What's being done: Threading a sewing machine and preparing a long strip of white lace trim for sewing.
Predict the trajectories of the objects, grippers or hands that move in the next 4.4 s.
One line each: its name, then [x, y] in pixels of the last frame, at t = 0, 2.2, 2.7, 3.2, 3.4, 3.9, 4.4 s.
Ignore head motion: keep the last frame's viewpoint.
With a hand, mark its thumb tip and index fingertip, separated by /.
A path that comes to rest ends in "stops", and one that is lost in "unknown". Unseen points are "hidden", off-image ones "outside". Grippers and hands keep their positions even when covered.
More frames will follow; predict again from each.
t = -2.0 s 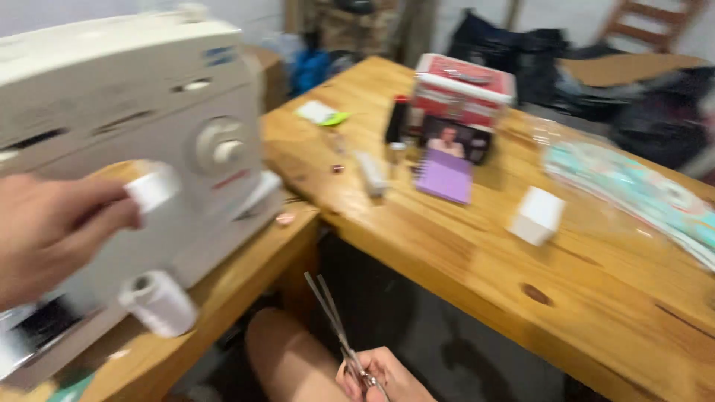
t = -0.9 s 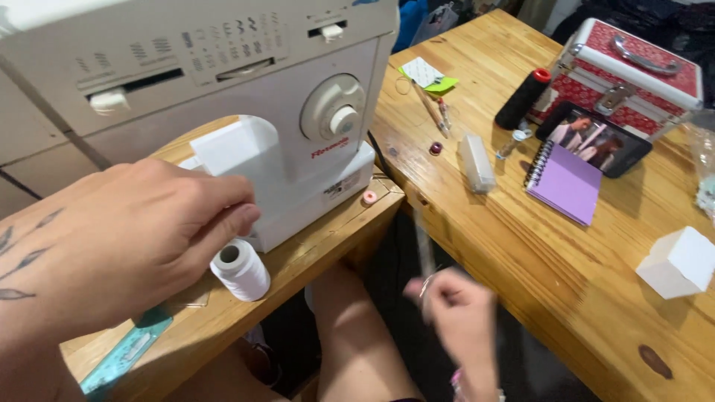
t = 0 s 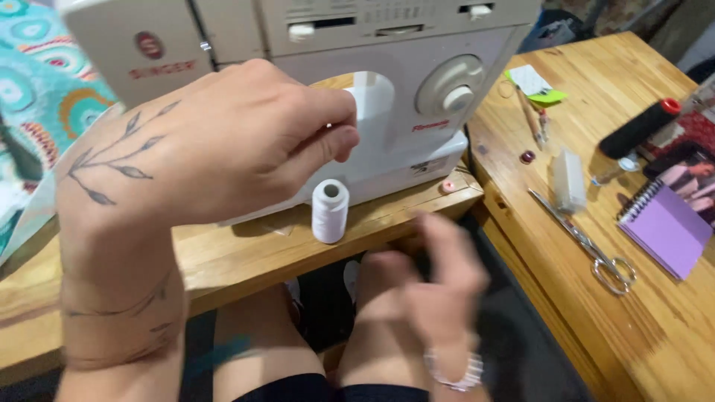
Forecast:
translucent green ruler: hidden hidden hidden [207, 394] outside outside outside
white thread spool: [330, 211] hidden hidden hidden [108, 344] [342, 307] [384, 294]
left hand: [348, 145]/[308, 148] outside outside outside outside outside [632, 390]/[639, 358]

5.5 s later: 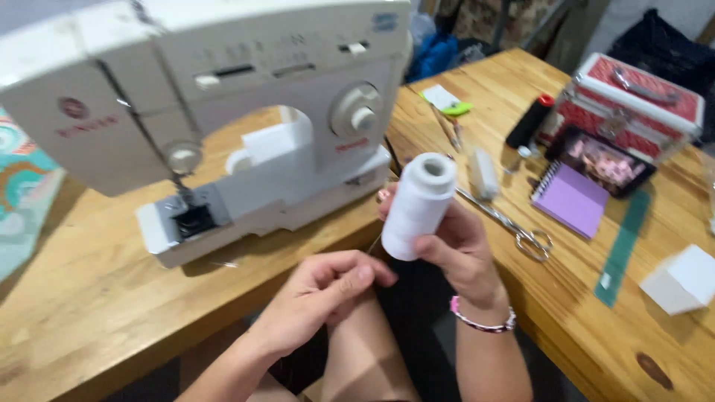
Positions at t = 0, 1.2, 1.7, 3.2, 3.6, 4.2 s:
white thread spool: [419, 207] outside [310, 89] hidden hidden hidden
strand of white thread: [373, 246] hidden hidden hidden outside [95, 77]
right hand: [417, 245]/[403, 194] outside [318, 92]/[304, 95] unknown

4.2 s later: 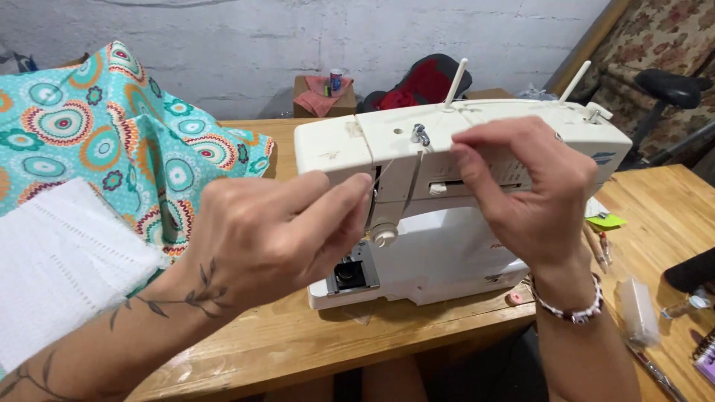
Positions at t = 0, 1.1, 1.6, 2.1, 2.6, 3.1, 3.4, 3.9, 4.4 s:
strand of white thread: [385, 168] [411, 192] [411, 193] [409, 193] [411, 193] hidden hidden hidden hidden
left hand: [360, 191]/[362, 187] [395, 270]/[406, 277] [405, 260]/[413, 283] [380, 254]/[385, 280] [326, 240]/[307, 260] [363, 194]/[345, 222] [385, 191]/[358, 217] [394, 186]/[348, 179] [374, 181]/[330, 181]
right hand: [459, 148]/[462, 138] [430, 154]/[425, 139] [429, 155]/[423, 140] [430, 159]/[422, 143] [432, 158]/[424, 149] [438, 156]/[427, 154] [430, 161]/[427, 150] [644, 184]/[598, 140] [619, 169]/[593, 138]

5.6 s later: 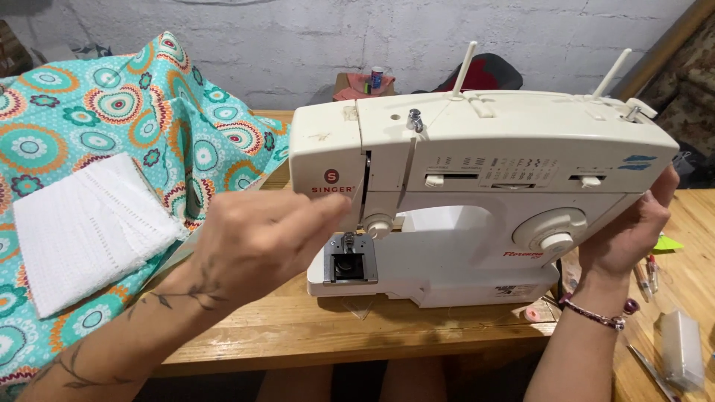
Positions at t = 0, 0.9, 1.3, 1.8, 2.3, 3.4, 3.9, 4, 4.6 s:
strand of white thread: hidden hidden [346, 276] [345, 289] [317, 283] [333, 288] [317, 284] [311, 283] [315, 276]
left hand: [335, 209]/[337, 207] [230, 377]/[295, 282] outside/[303, 309] [332, 386]/[331, 320] [307, 385]/[327, 304] [329, 367]/[344, 309] [328, 328]/[328, 329] [325, 323]/[326, 326] [330, 330]/[331, 331]

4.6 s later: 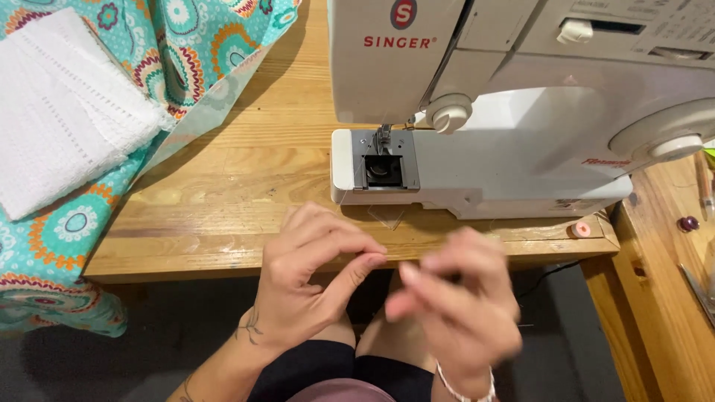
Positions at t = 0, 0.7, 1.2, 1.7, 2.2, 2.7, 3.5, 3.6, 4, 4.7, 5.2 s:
strand of white thread: [354, 185] [360, 175] [362, 171] [364, 180] [362, 183] [363, 186] [364, 183] [364, 183] [365, 185] [445, 261] [505, 271]
left hand: [379, 254]/[378, 255] [384, 243]/[386, 241] [373, 238]/[376, 239] [388, 247]/[389, 251] [392, 251]/[394, 251] [390, 251]/[391, 258] [400, 253]/[397, 256] [400, 253]/[397, 257] [396, 254]/[399, 258] [439, 261]/[432, 262] [494, 257]/[487, 261]
right hand: [385, 303]/[402, 284] [404, 241]/[398, 239] [434, 271]/[410, 241] [438, 238]/[430, 239] [415, 260]/[405, 255] [425, 246]/[411, 252] [422, 253]/[412, 252] [433, 248]/[414, 246] [413, 279]/[437, 244] [470, 260]/[455, 259] outside

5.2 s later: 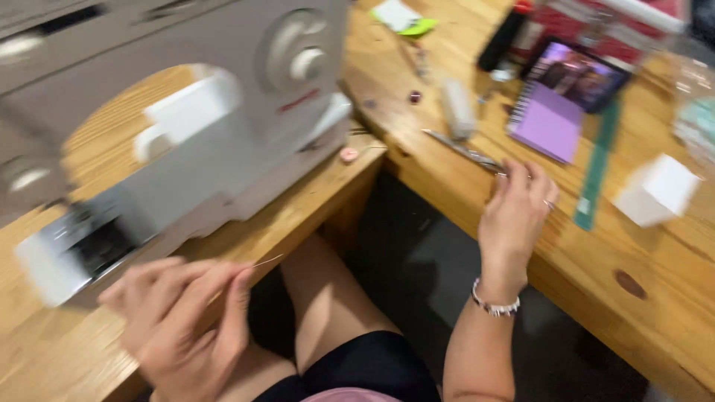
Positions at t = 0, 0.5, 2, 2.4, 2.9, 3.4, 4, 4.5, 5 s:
silver metal scissors: [478, 159] [477, 163] [429, 219] [506, 188] [478, 177] [233, 235] stops
strand of white thread: [266, 261] hidden [275, 244] [262, 254] [223, 284] [45, 294] [26, 311] [56, 301] [73, 297]
left hand: [248, 259]/[241, 268] [250, 248]/[246, 253] [269, 249]/[271, 250] [250, 255]/[252, 263] [210, 284]/[209, 285] [108, 349]/[118, 336] [67, 366]/[53, 346] [73, 367]/[95, 356] [81, 353]/[91, 354]
right hand: [505, 182]/[503, 164] [513, 186]/[515, 175] [410, 248]/[447, 269] [518, 213]/[534, 227] [479, 180]/[485, 175] [145, 332]/[139, 310] [88, 358]/[92, 348] [113, 353]/[132, 316] [111, 364]/[104, 341]

